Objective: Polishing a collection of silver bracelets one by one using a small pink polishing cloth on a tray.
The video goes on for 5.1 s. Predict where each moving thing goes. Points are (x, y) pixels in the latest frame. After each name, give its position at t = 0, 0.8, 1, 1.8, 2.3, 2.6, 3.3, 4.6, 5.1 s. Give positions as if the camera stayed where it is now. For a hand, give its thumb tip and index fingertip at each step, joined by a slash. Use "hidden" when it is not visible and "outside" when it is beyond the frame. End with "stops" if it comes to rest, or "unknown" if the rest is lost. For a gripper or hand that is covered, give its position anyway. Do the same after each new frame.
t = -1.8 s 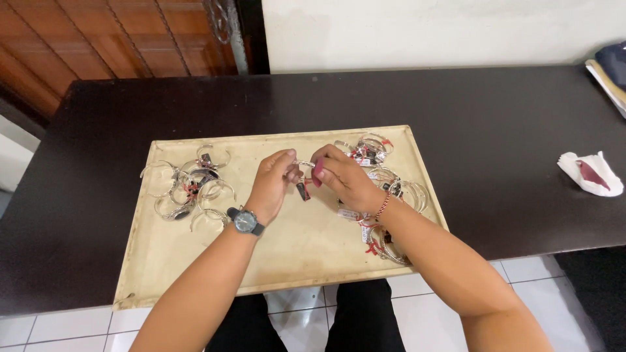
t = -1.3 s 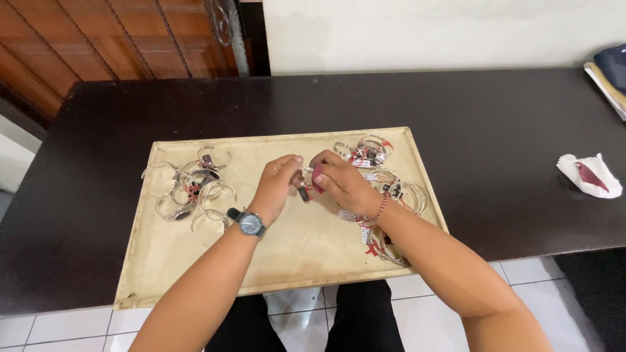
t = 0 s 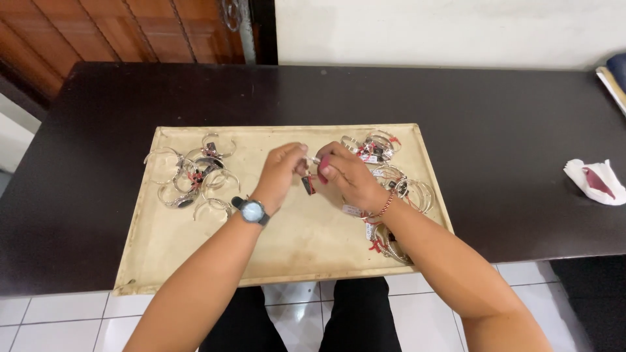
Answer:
small pink polishing cloth: (324, 167) (323, 168) (321, 173) (324, 167) (323, 170) (325, 165) (323, 167) (328, 162) (335, 146)
left hand: (304, 146)/(305, 160) (302, 148)/(302, 160) (313, 160)/(313, 172) (308, 151)/(306, 163) (309, 154)/(311, 166) (301, 147)/(301, 153) (315, 152)/(321, 163) (296, 138)/(296, 158) (305, 143)/(323, 146)
right hand: (323, 165)/(323, 180) (321, 165)/(321, 180) (317, 173)/(320, 185) (323, 164)/(322, 181) (322, 169)/(323, 183) (326, 165)/(323, 177) (321, 171)/(323, 178) (326, 163)/(323, 176) (333, 152)/(340, 158)

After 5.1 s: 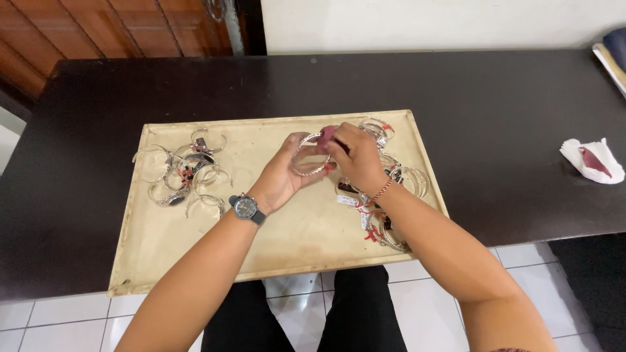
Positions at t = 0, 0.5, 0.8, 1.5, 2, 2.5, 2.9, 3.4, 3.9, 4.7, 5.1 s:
silver bracelet with dark tag: (311, 154) (321, 164) (317, 166) (313, 173) (323, 160) (316, 168) (314, 183) (324, 165) (329, 159) (325, 164) (336, 163)
small pink polishing cloth: (327, 136) (323, 141) (320, 143) (317, 148) (325, 139) (318, 150) (319, 161) (327, 142) (321, 149) (330, 143) (325, 151)
left hand: (295, 134)/(315, 136) (317, 153)/(313, 139) (312, 147)/(314, 138) (308, 152)/(315, 148) (325, 154)/(319, 131) (313, 153)/(316, 140) (315, 153)/(330, 166) (332, 167)/(324, 139) (338, 177)/(330, 134) (330, 163)/(328, 140) (343, 184)/(336, 140)
right hand: (325, 142)/(332, 149) (323, 147)/(328, 151) (320, 147)/(325, 152) (315, 155)/(318, 148) (322, 144)/(324, 138) (319, 152)/(322, 146) (319, 157)/(320, 156) (328, 149)/(333, 144) (324, 152)/(330, 146) (329, 152)/(333, 146) (323, 154)/(330, 153)

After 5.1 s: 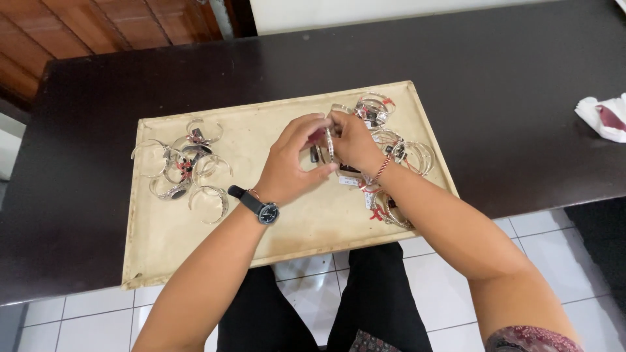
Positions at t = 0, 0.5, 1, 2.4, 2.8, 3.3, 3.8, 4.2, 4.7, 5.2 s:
silver bracelet with dark tag: (329, 145) (317, 148) (317, 148) (322, 147) (322, 143) (313, 159) (322, 146) (311, 160) (323, 146) (313, 153)
left hand: (338, 165)/(327, 121) (316, 138)/(320, 125) (319, 140)/(320, 125) (328, 150)/(322, 120) (332, 159)/(322, 118) (309, 135)/(323, 139) (332, 160)/(323, 119) (307, 132)/(323, 142) (332, 162)/(325, 120) (304, 131)/(322, 131)

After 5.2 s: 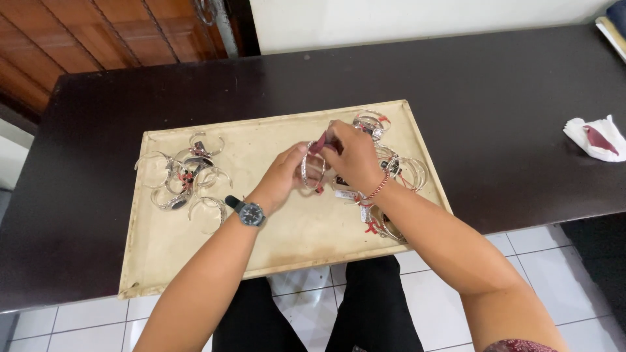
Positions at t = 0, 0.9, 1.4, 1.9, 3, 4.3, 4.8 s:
left hand: (305, 146)/(322, 147) (304, 147)/(320, 152) (306, 145)/(323, 151) (314, 154)/(319, 132) (315, 152)/(316, 145) (321, 155)/(321, 149) (323, 155)/(320, 142)

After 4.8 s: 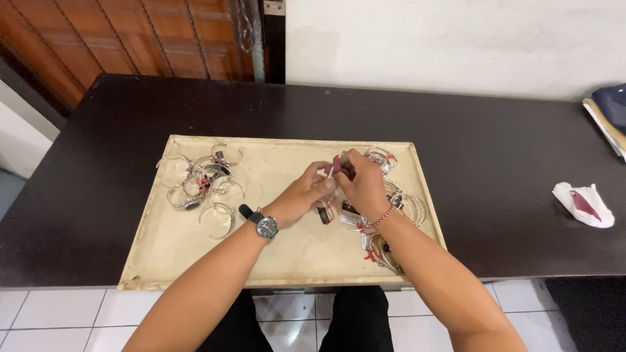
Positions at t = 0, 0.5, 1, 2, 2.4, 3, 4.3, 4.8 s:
small pink polishing cloth: (336, 164) (335, 169) (332, 170) (337, 167) (336, 167) (338, 165) (333, 165) (329, 177)
left hand: (337, 180)/(333, 168) (332, 176)/(331, 155) (330, 174)/(340, 180) (331, 177)/(331, 176) (339, 187)/(332, 168) (332, 180)/(334, 161) (330, 173)/(334, 175) (328, 171)/(335, 183)

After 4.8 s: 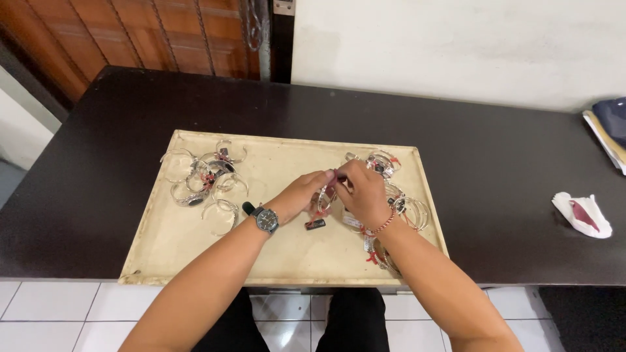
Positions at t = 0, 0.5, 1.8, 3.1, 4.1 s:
silver bracelet with dark tag: (325, 196) (340, 184) (326, 195) stops
left hand: (333, 172)/(338, 185) (349, 205)/(346, 162) (330, 170)/(339, 184) stops

